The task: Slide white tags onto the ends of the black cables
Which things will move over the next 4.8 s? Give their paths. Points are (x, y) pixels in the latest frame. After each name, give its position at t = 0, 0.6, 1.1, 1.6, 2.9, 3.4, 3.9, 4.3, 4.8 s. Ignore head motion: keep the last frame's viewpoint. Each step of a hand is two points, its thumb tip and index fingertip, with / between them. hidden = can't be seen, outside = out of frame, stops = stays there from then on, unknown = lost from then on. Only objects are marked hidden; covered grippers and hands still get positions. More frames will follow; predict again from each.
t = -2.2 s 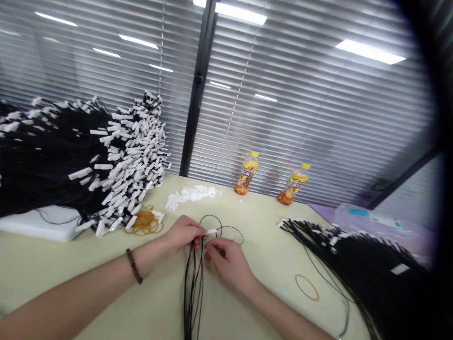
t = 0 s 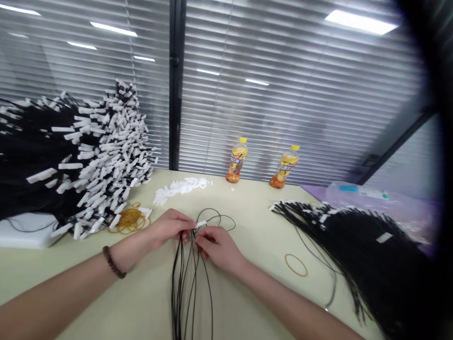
left hand: (198, 225)/(197, 231) (196, 224)/(195, 230) (195, 219)/(192, 224) unknown
right hand: (200, 238)/(198, 246) (207, 240)/(198, 231) (305, 165)/(299, 157) (259, 182)/(255, 178) (213, 228)/(211, 233) (212, 228)/(214, 234) (211, 230)/(212, 233) stops

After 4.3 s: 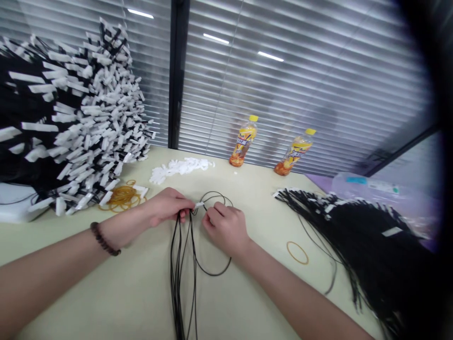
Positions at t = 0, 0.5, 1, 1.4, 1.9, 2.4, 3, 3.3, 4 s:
bunch of black cables with white tag: (184, 234) (182, 235) (185, 232) (185, 235) (185, 223) (179, 207) (184, 234) stops
left hand: (198, 205)/(195, 211) (196, 207)/(194, 213) (199, 205)/(196, 213) (201, 205)/(196, 214) (195, 194)/(194, 196) unknown
right hand: (211, 215)/(212, 220) (210, 215)/(210, 218) (209, 217)/(206, 221) (209, 217)/(202, 217) (213, 212)/(207, 207) (218, 223)/(210, 227) (234, 195)/(220, 196) (227, 200)/(224, 191) (207, 229)/(201, 219)

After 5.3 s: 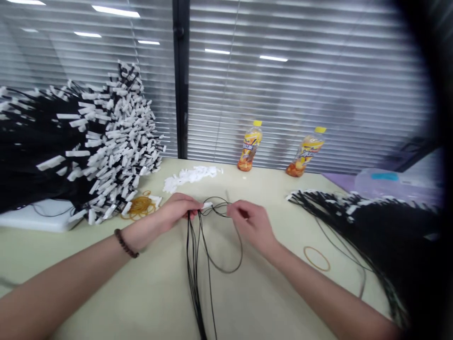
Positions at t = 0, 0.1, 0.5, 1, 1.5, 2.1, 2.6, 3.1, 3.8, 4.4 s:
bunch of black cables with white tag: (195, 234) (194, 236) (194, 239) (195, 238) (194, 239) (194, 247) (192, 246) (192, 244) (193, 240) (193, 240)
left hand: (204, 206)/(202, 211) (204, 206)/(202, 210) (205, 207)/(203, 211) (205, 207)/(203, 211) (205, 209)/(204, 213) (208, 220)/(207, 224) (209, 220)/(207, 224) (208, 220)/(207, 225) (208, 217)/(205, 222) (207, 216)/(206, 221)
right hand: (235, 208)/(233, 217) (223, 222)/(222, 233) (221, 225)/(221, 235) (223, 226)/(220, 236) (222, 225)/(223, 237) (221, 229)/(221, 234) (221, 228)/(218, 233) (220, 227)/(218, 233) (218, 228)/(217, 230) (218, 230)/(217, 229)

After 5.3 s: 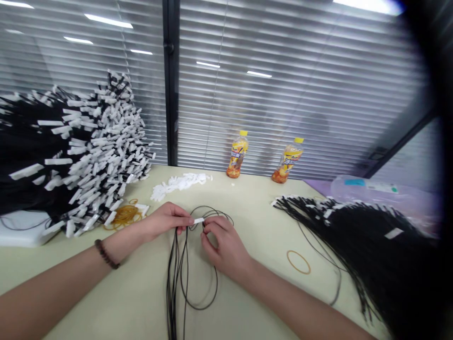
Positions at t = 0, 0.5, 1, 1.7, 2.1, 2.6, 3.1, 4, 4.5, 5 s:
bunch of black cables with white tag: (180, 247) (180, 247) (181, 236) (168, 241) (177, 249) (180, 248) (180, 249) (180, 244) stops
left hand: (195, 222)/(194, 226) (194, 221)/(194, 224) (186, 206)/(187, 207) (180, 212)/(184, 214) (194, 225)/(192, 231) (195, 220)/(194, 227) stops
right hand: (207, 236)/(204, 235) (206, 237)/(204, 235) (209, 232)/(208, 233) (222, 215)/(215, 212) (223, 215)/(219, 209) (188, 245)/(191, 251) (198, 239)/(196, 243) (194, 240)/(190, 245) (202, 243)/(195, 244) (202, 242)/(196, 245)

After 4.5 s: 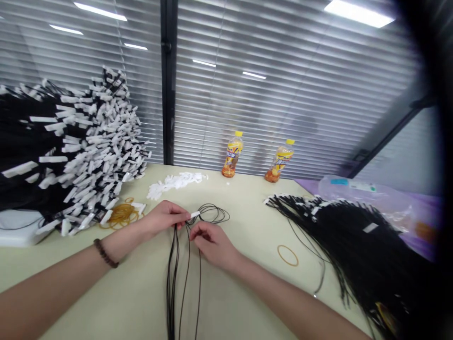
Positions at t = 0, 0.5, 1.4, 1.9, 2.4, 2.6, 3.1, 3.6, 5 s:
right hand: (199, 240)/(192, 241) (199, 239)/(193, 241) (191, 244)/(193, 244) (199, 252)/(194, 249) (267, 193)/(246, 189) (289, 169)/(279, 162) (248, 186)/(242, 187) (205, 228)/(209, 239) (207, 229)/(211, 240)

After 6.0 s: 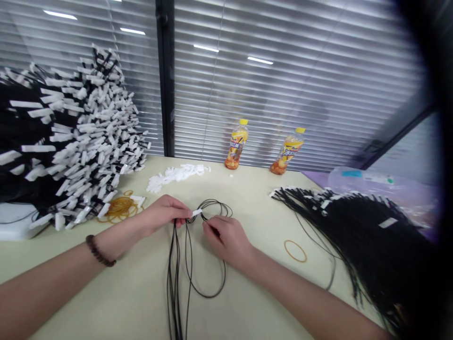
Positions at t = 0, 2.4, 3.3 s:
bunch of black cables with white tag: (180, 241) (172, 217) (169, 239)
right hand: (208, 225)/(215, 235) (227, 209)/(219, 209) (216, 212)/(219, 197)

